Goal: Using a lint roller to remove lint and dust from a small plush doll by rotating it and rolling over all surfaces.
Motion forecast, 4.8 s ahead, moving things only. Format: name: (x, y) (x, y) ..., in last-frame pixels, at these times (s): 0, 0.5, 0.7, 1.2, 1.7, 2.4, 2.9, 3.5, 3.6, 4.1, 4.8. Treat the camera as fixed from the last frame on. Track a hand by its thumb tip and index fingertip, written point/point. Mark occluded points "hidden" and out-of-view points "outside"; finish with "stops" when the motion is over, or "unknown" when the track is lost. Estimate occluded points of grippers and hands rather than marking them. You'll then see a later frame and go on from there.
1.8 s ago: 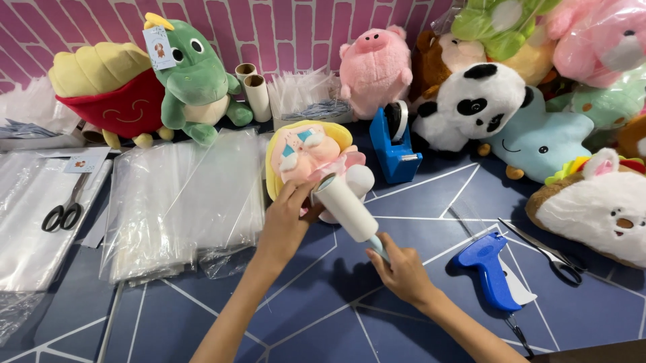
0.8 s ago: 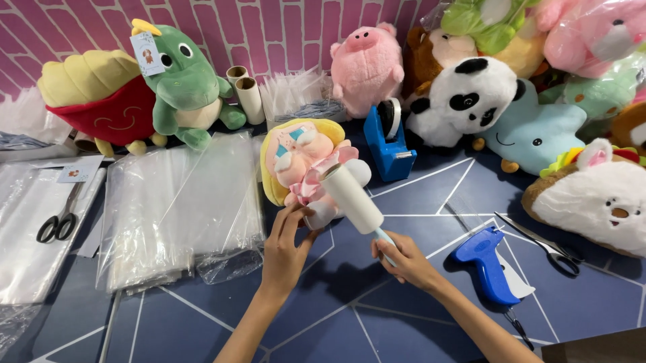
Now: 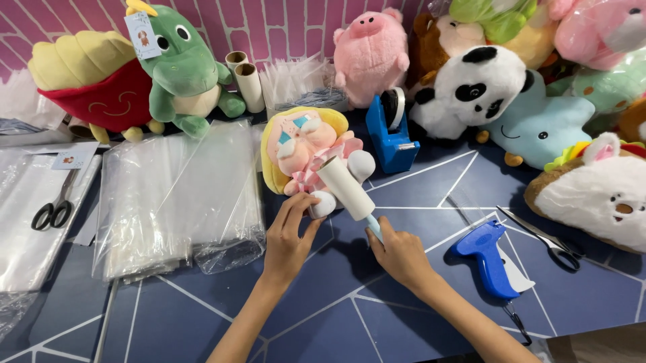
white lint roller with light blue handle: (352, 196) (387, 188) (395, 180) (366, 190) (374, 188) (367, 191) (369, 191) (367, 190) (366, 190) (371, 189) (362, 194)
left hand: (321, 215)/(317, 201) (300, 212)/(302, 194) (297, 211)/(297, 190) (298, 213)/(297, 190) (304, 213)/(296, 193) (307, 216)/(299, 197) (306, 213)/(300, 197) (303, 212)/(299, 195) (302, 212)/(303, 197) (299, 217)/(307, 197) (276, 203)/(282, 181)
right hand: (369, 234)/(378, 230) (392, 222)/(387, 235) (397, 214)/(388, 226) (374, 229)/(383, 240) (379, 229)/(374, 242) (374, 234)/(372, 249) (374, 236)/(372, 250) (374, 233)/(373, 247) (372, 233)/(373, 247) (379, 224)/(371, 236) (372, 233)/(366, 244)

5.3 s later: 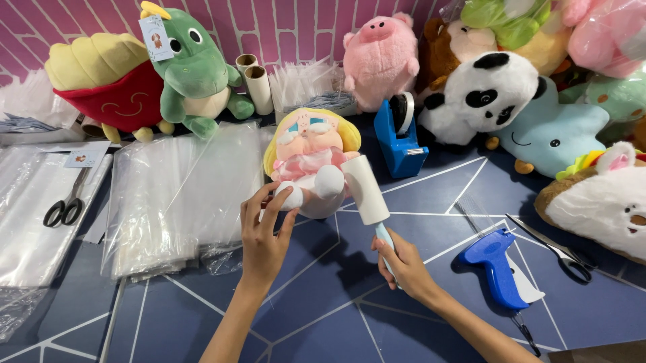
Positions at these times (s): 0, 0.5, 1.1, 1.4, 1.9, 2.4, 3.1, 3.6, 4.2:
small plush doll with yellow hair and pink dress: (312, 161) (315, 162) (329, 167) (331, 167) (352, 175) (360, 183) (356, 178) (356, 178) (352, 175)
white lint roller with light blue handle: (369, 202) (392, 190) (421, 177) (416, 178) (385, 202) (357, 180) (357, 171) (336, 195) (340, 182)
left hand: (293, 206)/(290, 191) (290, 212)/(297, 192) (284, 195)/(288, 171) (308, 214)/(299, 187) (300, 214)/(314, 205) (305, 218)/(322, 214) (304, 217)/(324, 212) (309, 222)/(325, 216) (311, 222)/(320, 213)
right hand: (377, 240)/(375, 252) (395, 228)/(386, 237) (416, 212)/(403, 221) (411, 214)/(400, 223) (394, 239)/(390, 237) (388, 226)/(392, 207) (383, 217)/(394, 212) (366, 241)/(373, 224) (365, 228)/(373, 214)

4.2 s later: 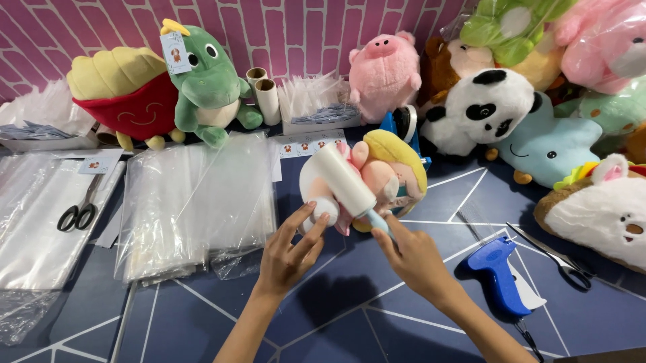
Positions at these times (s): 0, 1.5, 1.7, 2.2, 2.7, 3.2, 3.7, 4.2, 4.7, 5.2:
white lint roller with light blue handle: (348, 189) (373, 175) (391, 167) (404, 164) (381, 173) (349, 190) (340, 197) (337, 207) (341, 205) (335, 213)
left hand: (320, 226)/(331, 217) (318, 229)/(319, 209) (321, 229)/(320, 207) (329, 225)/(316, 197) (333, 229)/(315, 196) (334, 231)/(317, 198) (331, 232)/(313, 204) (317, 221)/(293, 199) (337, 240)/(304, 199) (326, 224)/(303, 199)
right hand: (372, 233)/(379, 220) (390, 216)/(386, 225) (401, 208)/(394, 222) (410, 203)/(402, 219) (394, 212)/(393, 226) (371, 229)/(375, 237) (361, 239)/(363, 247) (357, 244)/(351, 244) (357, 243)/(352, 227) (354, 254)/(349, 253)

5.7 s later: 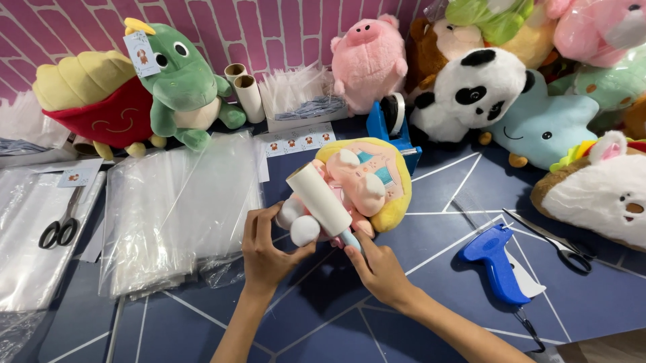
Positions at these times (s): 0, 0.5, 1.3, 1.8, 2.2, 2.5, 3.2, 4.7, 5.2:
small plush doll with yellow hair and pink dress: (348, 192) (343, 181) stops
white lint roller with light blue handle: (326, 208) (343, 188) (328, 204) (330, 204) (327, 209) (328, 206) (332, 202) (331, 207) (336, 208)
left hand: (314, 234)/(280, 209) (321, 236)/(301, 205) (315, 233)/(288, 200) (333, 243)/(289, 199) (315, 232)/(284, 196) (316, 232)/(286, 198) (318, 235)/(289, 213) (320, 235)/(286, 211) (324, 243)/(296, 207)
right hand: (349, 249)/(345, 232) (359, 226)/(359, 222) (350, 243)/(346, 234) (351, 244)/(348, 225) (349, 248)/(345, 239) (351, 245)/(348, 221) (353, 242)/(350, 219) (351, 246)/(347, 226) (357, 246)/(351, 239)

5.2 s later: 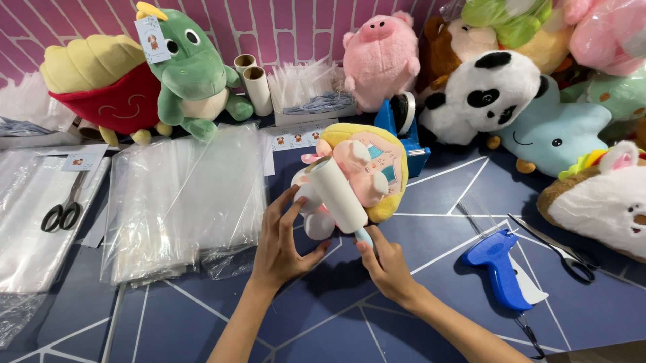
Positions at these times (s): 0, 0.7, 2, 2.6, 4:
white lint roller with light blue handle: (342, 204) (343, 198) (342, 195) (341, 194) (331, 216)
left hand: (329, 239)/(303, 200) (327, 230)/(300, 215) (325, 226)/(305, 206) (326, 226)/(302, 196) (325, 228)/(299, 195)

